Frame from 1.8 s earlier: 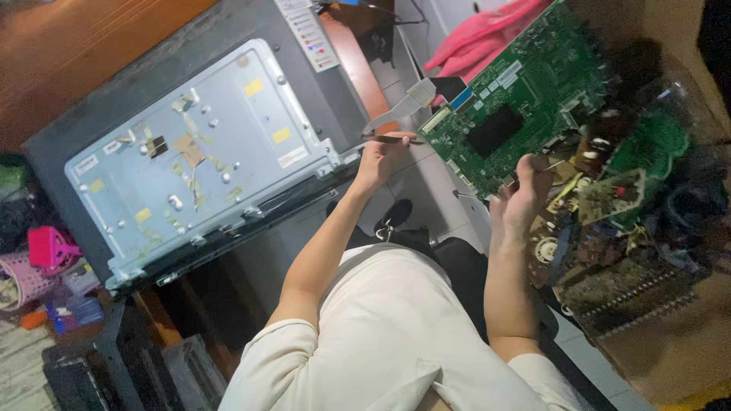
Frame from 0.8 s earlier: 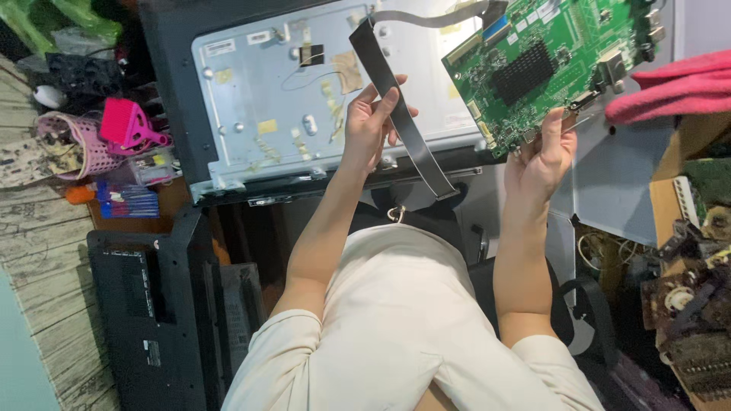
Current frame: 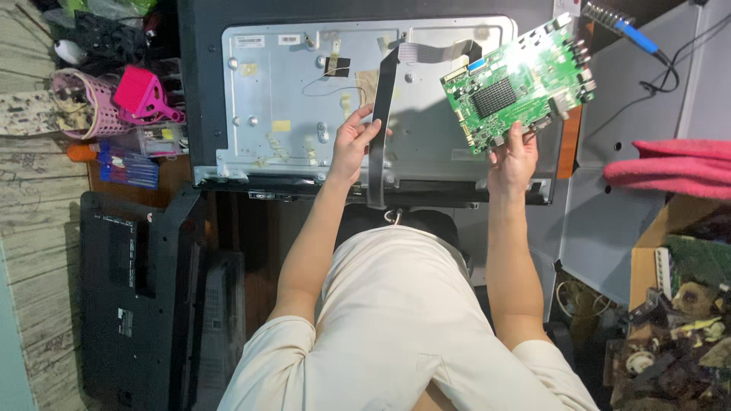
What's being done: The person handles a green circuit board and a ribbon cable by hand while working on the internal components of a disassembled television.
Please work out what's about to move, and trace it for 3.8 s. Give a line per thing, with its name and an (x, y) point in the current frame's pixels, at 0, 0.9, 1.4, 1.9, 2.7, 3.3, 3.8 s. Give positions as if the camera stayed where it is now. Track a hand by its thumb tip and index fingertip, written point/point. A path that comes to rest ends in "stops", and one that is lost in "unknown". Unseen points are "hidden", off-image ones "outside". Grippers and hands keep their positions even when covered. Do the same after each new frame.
green circuit board: (516, 87) (471, 83) (467, 90) (462, 87) (463, 88) (456, 96) (459, 96)
black and white ribbon cable: (388, 69) (370, 70) (372, 62) stops
left hand: (379, 121)/(378, 107) (367, 111)/(359, 91) (366, 106)/(360, 85) (369, 110)/(362, 88) (368, 118)/(362, 97) (363, 118)/(358, 100) (362, 117)/(356, 96)
right hand: (519, 122)/(517, 129) (462, 108)/(465, 117) (455, 114)/(460, 125) (448, 115)/(450, 128) (450, 120)/(455, 127) (438, 127)/(441, 135) (443, 126)/(447, 131)

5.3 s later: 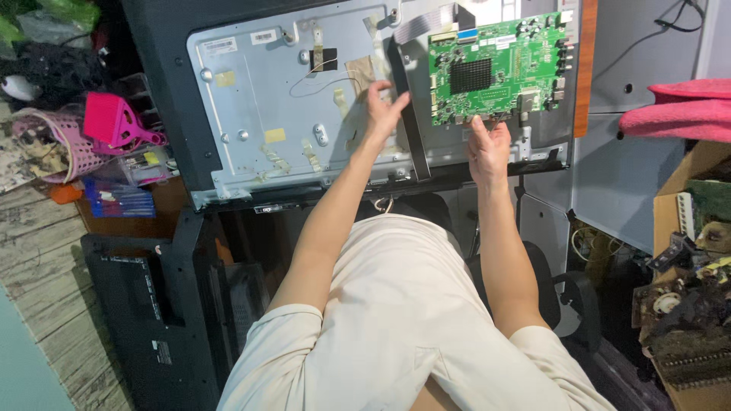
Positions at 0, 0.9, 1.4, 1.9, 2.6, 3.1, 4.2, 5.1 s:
green circuit board: (497, 71) (478, 71) (475, 73) (476, 67) (475, 80) (460, 86) (465, 95) (453, 106)
black and white ribbon cable: (394, 57) (354, 64) (357, 66) (358, 56) (371, 41) (373, 19) (420, 29) (417, 26)
left hand: (407, 93)/(388, 83) (361, 88)/(359, 90) (365, 94)/(348, 69) (391, 107)/(387, 89) (417, 106)/(406, 85) (404, 100)/(397, 75) (385, 91)/(386, 86) (381, 79)/(380, 71)
right hand: (476, 117)/(481, 120) (475, 116)/(484, 119) (469, 106)/(481, 117) (464, 106)/(470, 113) (447, 123)/(459, 122) (428, 158)/(431, 159) (491, 143)/(494, 148) (477, 148)/(481, 153)

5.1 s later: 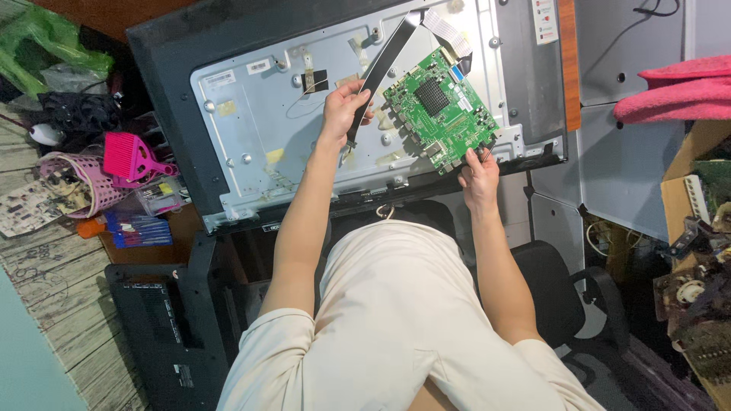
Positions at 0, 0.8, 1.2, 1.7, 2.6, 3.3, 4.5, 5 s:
green circuit board: (441, 110) (457, 92) (459, 86) (453, 82) (450, 73) (451, 72) (436, 99) (428, 117)
black and white ribbon cable: (397, 39) (392, 23) (366, 38) (357, 37) (352, 39) (359, 59) (341, 76) (332, 90)
thin metal tool: hidden hidden hidden hidden (528, 49) (527, 66) (513, 100) (502, 113)
left hand: (369, 91)/(367, 84) (366, 94)/(363, 84) (353, 106)/(349, 96) (350, 110)/(346, 102) (354, 113)/(346, 104) (392, 98)/(392, 82) (382, 114)/(372, 100) (374, 128)/(353, 107)
right hand: (469, 148)/(474, 152) (495, 122)/(501, 117) (514, 81)/(511, 72) (506, 68)/(506, 55) (511, 62)/(510, 47) (503, 77)/(510, 66) (486, 108)/(494, 101) (478, 124)/(486, 118)

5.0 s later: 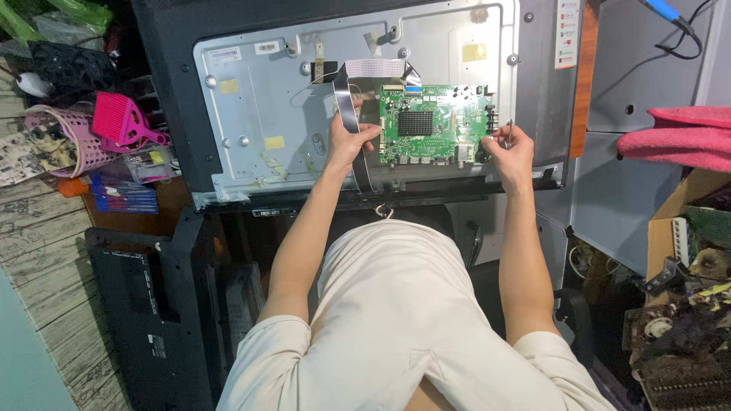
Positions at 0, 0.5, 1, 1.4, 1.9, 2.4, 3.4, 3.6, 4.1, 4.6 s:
green circuit board: (435, 126) (442, 127) (449, 102) (464, 83) (469, 71) (471, 67) (461, 93) stops
black and white ribbon cable: (342, 85) (349, 87) (353, 68) (364, 57) (364, 43) (360, 37) (365, 71) stops
thin metal tool: (509, 132) (516, 137) (529, 114) (546, 94) (550, 88) (547, 86) (539, 102) (535, 102) stops
left hand: (380, 130)/(361, 104) (381, 133)/(368, 108) (382, 103)/(376, 93) (396, 93)/(390, 82) (394, 86)/(392, 76) (390, 81)/(389, 72) (399, 107)/(394, 100) stops
right hand: (484, 140)/(492, 135) (490, 143)/(498, 138) (500, 119)/(509, 112) (516, 99)/(524, 90) (520, 88)/(529, 84) (524, 81)/(531, 82) (517, 101)/(525, 93) (510, 105)/(518, 97) stops

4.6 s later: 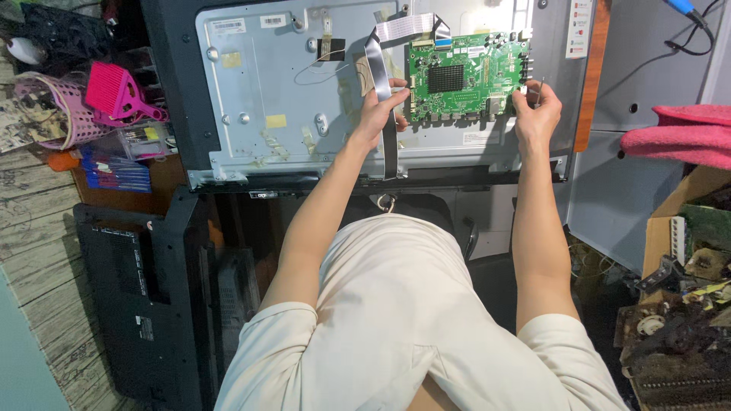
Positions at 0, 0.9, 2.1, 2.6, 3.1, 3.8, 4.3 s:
black and white ribbon cable: (373, 51) (372, 42) (380, 33) stops
left hand: (409, 90)/(405, 85) (380, 70)/(380, 41) (410, 56)/(414, 25) (386, 68)/(412, 30) (407, 31)/(392, 17) (411, 21)/(400, 20) (412, 22)/(401, 24)
right hand: (516, 94)/(526, 83) (518, 99)/(522, 98) stops

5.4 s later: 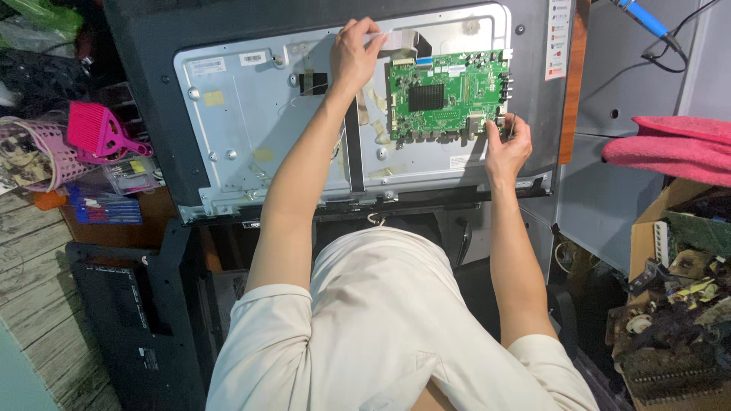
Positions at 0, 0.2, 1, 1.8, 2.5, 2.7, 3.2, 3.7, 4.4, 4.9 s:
green circuit board: (447, 97) (447, 91) (460, 78) (461, 80) (452, 89) (452, 87) (445, 102) (442, 110) (449, 97) (451, 97)
thin metal tool: hidden hidden hidden hidden (530, 109) (528, 109) (520, 127) (515, 137) (533, 115) (534, 121)
left hand: (384, 36)/(377, 37) (384, 26)/(378, 29) (387, 18)/(382, 22) (382, 23)/(374, 18) (393, 95)/(387, 86) (395, 108)/(392, 93) (392, 118)/(387, 107) (386, 124)/(382, 112) (398, 119)/(393, 111) (401, 120)/(395, 111)
right hand: (491, 122)/(503, 116) (492, 117)/(504, 111) (512, 96)/(523, 89) (512, 95)/(519, 99) (516, 103)/(511, 104) (505, 109)/(507, 103) (494, 127)/(498, 121) (488, 136)/(493, 130) (519, 115)/(509, 111) (514, 121)/(511, 112)

